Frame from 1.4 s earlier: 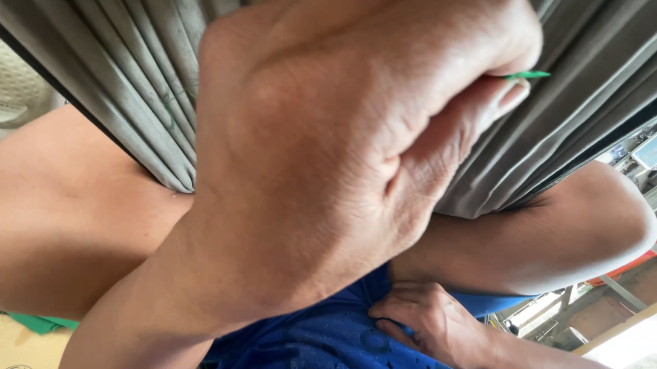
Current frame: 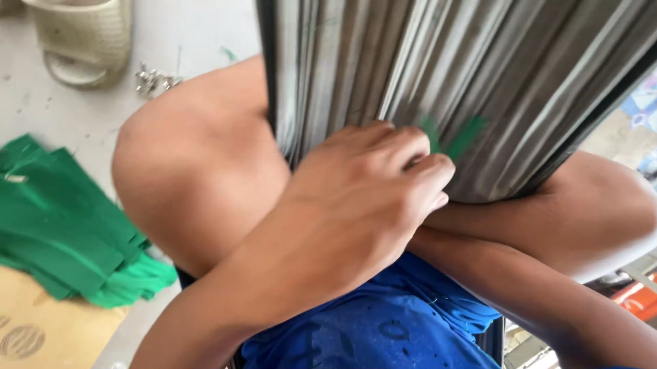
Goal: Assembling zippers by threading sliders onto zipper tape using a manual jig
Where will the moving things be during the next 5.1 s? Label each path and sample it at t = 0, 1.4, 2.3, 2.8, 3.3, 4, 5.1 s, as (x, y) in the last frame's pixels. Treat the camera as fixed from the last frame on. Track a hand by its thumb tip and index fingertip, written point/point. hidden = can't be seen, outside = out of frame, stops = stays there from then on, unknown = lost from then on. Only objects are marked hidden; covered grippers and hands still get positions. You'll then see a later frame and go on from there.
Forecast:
green zipper with fabric panels: (450, 141) (378, 202) hidden hidden (349, 122) (300, 213) outside
silver zipper slider: hidden hidden hidden hidden (195, 126) (145, 170) outside
left hand: (427, 184)/(414, 192) (390, 222)/(391, 216) (383, 302)/(394, 283) (189, 182)/(190, 183) (204, 133)/(203, 139) (147, 171)/(131, 152) outside
right hand: (360, 246)/(339, 225) (381, 273)/(375, 248) unknown

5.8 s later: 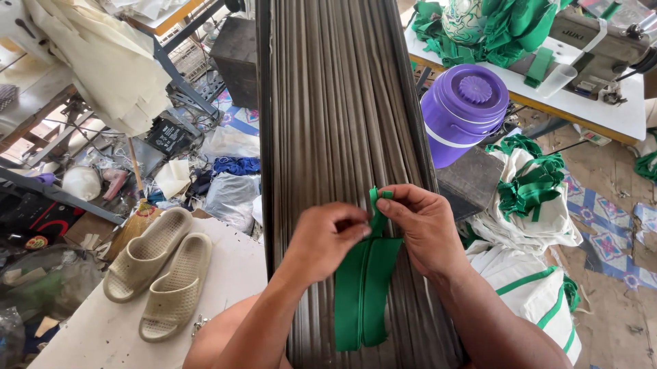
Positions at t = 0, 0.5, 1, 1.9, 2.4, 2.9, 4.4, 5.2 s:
green zipper with fabric panels: (364, 275) (355, 285) (355, 286) (361, 290) (360, 292) (361, 292) (357, 297) (356, 289)
silver zipper slider: (354, 206) (344, 217) (352, 213) (355, 223) (354, 227) (355, 224) (355, 227) (367, 229)
left hand: (369, 230)/(370, 219) (341, 207)/(345, 199) (354, 218)/(349, 202) (359, 226)/(355, 213) (354, 230)/(355, 217) (354, 226)/(349, 206) (356, 232)/(353, 208) (357, 235)/(349, 189)
right hand: (377, 200)/(379, 193) (363, 222)/(365, 215) (363, 224)/(362, 220) (363, 230)/(361, 226) (364, 229)/(361, 229) (366, 229)/(364, 228) (359, 230)/(359, 229) (363, 230)/(366, 221)

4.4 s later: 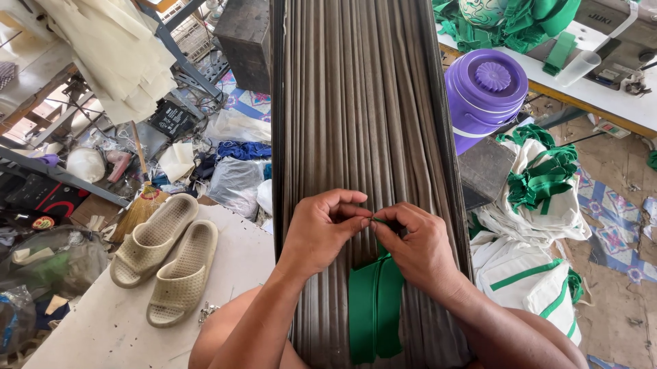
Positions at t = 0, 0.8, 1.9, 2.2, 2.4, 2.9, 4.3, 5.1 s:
green zipper with fabric panels: (375, 291) (373, 283) (372, 287) (371, 289) (370, 289) (369, 286) (383, 277) (385, 287)
silver zipper slider: (371, 218) (383, 220) (374, 214) (371, 221) (371, 215) (374, 210) hidden (423, 237)
left hand: (371, 223)/(368, 198) (375, 227)/(370, 179) (372, 213)/(377, 215) (370, 216)/(376, 219) (370, 214)/(374, 218) (368, 215)/(374, 217) (394, 247)/(412, 208) (397, 259)/(421, 212)
right hand: (375, 222)/(375, 221) (379, 222)/(382, 212) (376, 222)/(375, 219) (373, 222)/(372, 217) (373, 222)/(371, 217) (379, 214)/(379, 215) (419, 227)/(417, 223) (425, 236)/(426, 230)

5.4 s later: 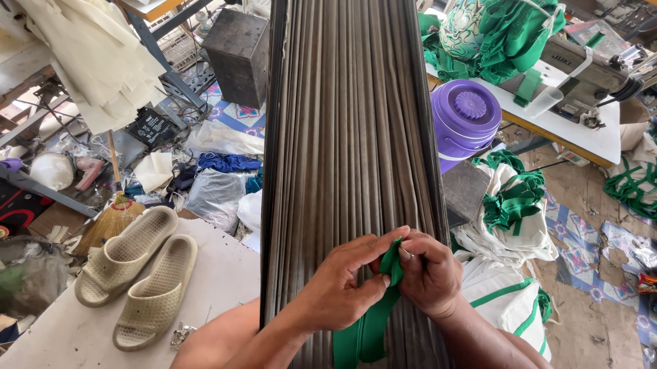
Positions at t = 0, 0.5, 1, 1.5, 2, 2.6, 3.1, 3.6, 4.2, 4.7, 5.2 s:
green zipper with fabric panels: (373, 305) (359, 294) (361, 300) (366, 300) (366, 287) (367, 290) (368, 286) (369, 286) (369, 288) stops
silver zipper slider: (408, 253) (361, 222) (343, 258) (361, 228) (364, 219) (364, 218) (363, 218) (364, 219) (363, 217) (365, 220) (365, 224)
left hand: (384, 277)/(407, 229) (361, 229)/(370, 223) (348, 257)/(355, 247) (361, 229)/(365, 225) (366, 224)/(370, 226) (365, 223)/(368, 219) (364, 223)/(367, 221) (364, 223)/(367, 222) (363, 222)/(365, 221) (365, 225)/(367, 223) (364, 226)/(367, 226)
right hand: (410, 251)/(412, 245) (386, 257)/(401, 206) (377, 269)/(372, 259) (379, 244)/(380, 249) (378, 220)/(381, 223) (378, 226)/(379, 231) (373, 221)/(376, 232) (375, 222)/(374, 231) (376, 226)/(379, 238) (373, 228)/(378, 237) (373, 231)/(376, 237)

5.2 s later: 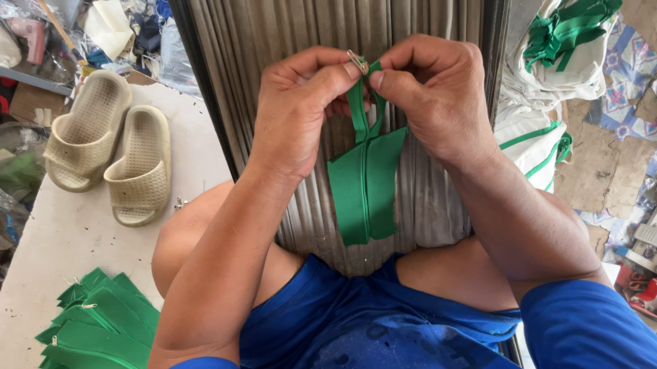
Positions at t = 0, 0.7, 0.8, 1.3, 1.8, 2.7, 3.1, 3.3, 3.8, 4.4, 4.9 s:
green zipper with fabric panels: (366, 164) (364, 166) (363, 169) (367, 174) (377, 175) (375, 172) stops
silver zipper slider: (358, 63) (366, 58) (365, 61) (362, 90) (375, 90) (375, 76) (372, 73) (369, 68) (364, 69) (360, 62) (361, 63)
left hand: (356, 67)/(361, 67) (359, 72)/(358, 58) (358, 72)/(360, 57) (368, 87)/(374, 73) (375, 90)/(378, 80) (373, 83)/(374, 76) (368, 76)/(370, 67) (367, 81)/(369, 74) (353, 68)/(360, 59) (352, 59)/(356, 51) (354, 70)/(361, 60)
right hand: (372, 74)/(376, 83) (369, 78)/(374, 81) (372, 78)/(375, 82) (378, 88)/(386, 94) (391, 89)/(397, 103) (394, 85)/(389, 96) (387, 82)/(385, 84) (370, 92)/(378, 42) (369, 68)/(371, 71) (373, 67)/(364, 63) (373, 69)/(366, 63)

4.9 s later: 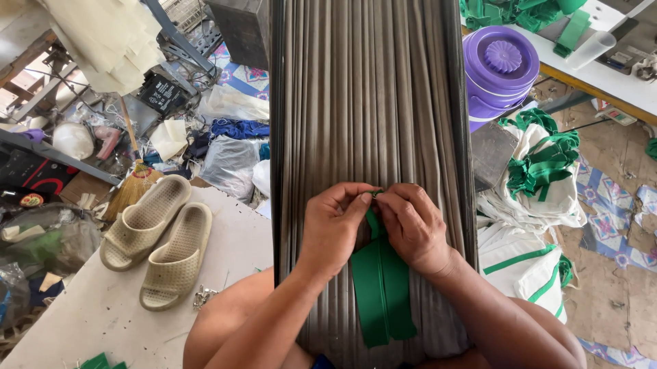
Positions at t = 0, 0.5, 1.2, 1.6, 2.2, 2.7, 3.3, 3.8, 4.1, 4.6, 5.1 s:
silver zipper slider: (375, 194) (360, 205) (365, 209) (362, 218) (372, 214) (371, 211) (361, 222) (360, 232) (362, 228) (361, 221) (364, 214)
left hand: (370, 198)/(375, 192) (354, 203)/(363, 202) (350, 205)/(358, 204) (346, 211)/(354, 217) (362, 207)/(367, 214) (355, 205)/(366, 206) (350, 213)/(360, 219) (356, 227)/(341, 245) (352, 221)/(338, 243) (353, 214)/(342, 235) (358, 213)/(360, 204)
right hand: (382, 198)/(378, 194) (371, 211)/(365, 209) (369, 214)/(371, 210) (371, 222)/(369, 216) (374, 214)/(369, 215) (376, 217)/(374, 213) (371, 223)/(370, 219) (370, 234)/(368, 233) (375, 229)/(370, 231) (375, 226)/(377, 228) (376, 213)/(376, 216)

